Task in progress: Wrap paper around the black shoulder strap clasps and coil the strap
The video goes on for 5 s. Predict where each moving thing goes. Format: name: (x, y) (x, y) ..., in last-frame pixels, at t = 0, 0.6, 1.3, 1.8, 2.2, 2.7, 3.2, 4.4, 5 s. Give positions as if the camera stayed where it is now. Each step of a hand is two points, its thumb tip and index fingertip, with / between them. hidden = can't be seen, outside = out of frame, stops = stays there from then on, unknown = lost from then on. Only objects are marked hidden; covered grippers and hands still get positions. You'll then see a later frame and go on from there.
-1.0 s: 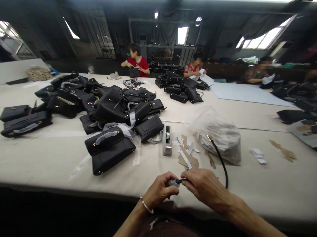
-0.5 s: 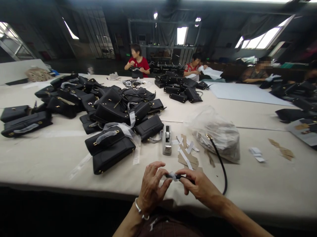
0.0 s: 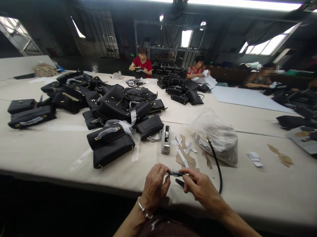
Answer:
black shoulder strap: (221, 184) (244, 190) (276, 223) (275, 220) (273, 218) (267, 210) (274, 215) (268, 203) (280, 220)
translucent white wrapping paper: (173, 172) (205, 188) (227, 215) (228, 219) (229, 223) (230, 227) (243, 234) (244, 229) (248, 235)
left hand: (165, 175)/(169, 175) (205, 198)/(211, 202) (226, 220)/(228, 224) (238, 234)/(243, 233) (235, 229)/(239, 235) (235, 225)/(237, 229) (251, 236)/outside (246, 226)/(249, 230) (248, 226)/(243, 227)
right hand: (183, 176)/(178, 173) (225, 195)/(212, 191) (247, 232)/(231, 219) outside/(235, 223) outside outside outside (270, 234)/(260, 224) (282, 205)/(279, 206)

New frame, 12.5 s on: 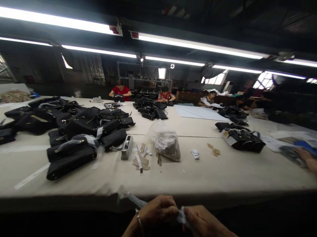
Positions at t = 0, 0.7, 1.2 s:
black shoulder strap: (181, 216) (179, 174) (176, 176)
translucent white wrapping paper: (180, 215) (179, 174) (174, 179)
left hand: (178, 211)/(176, 220) (176, 191)/(177, 190) (171, 203)/(171, 201)
right hand: (184, 205)/(186, 233) (185, 167)/(176, 164) (169, 195)/(172, 194)

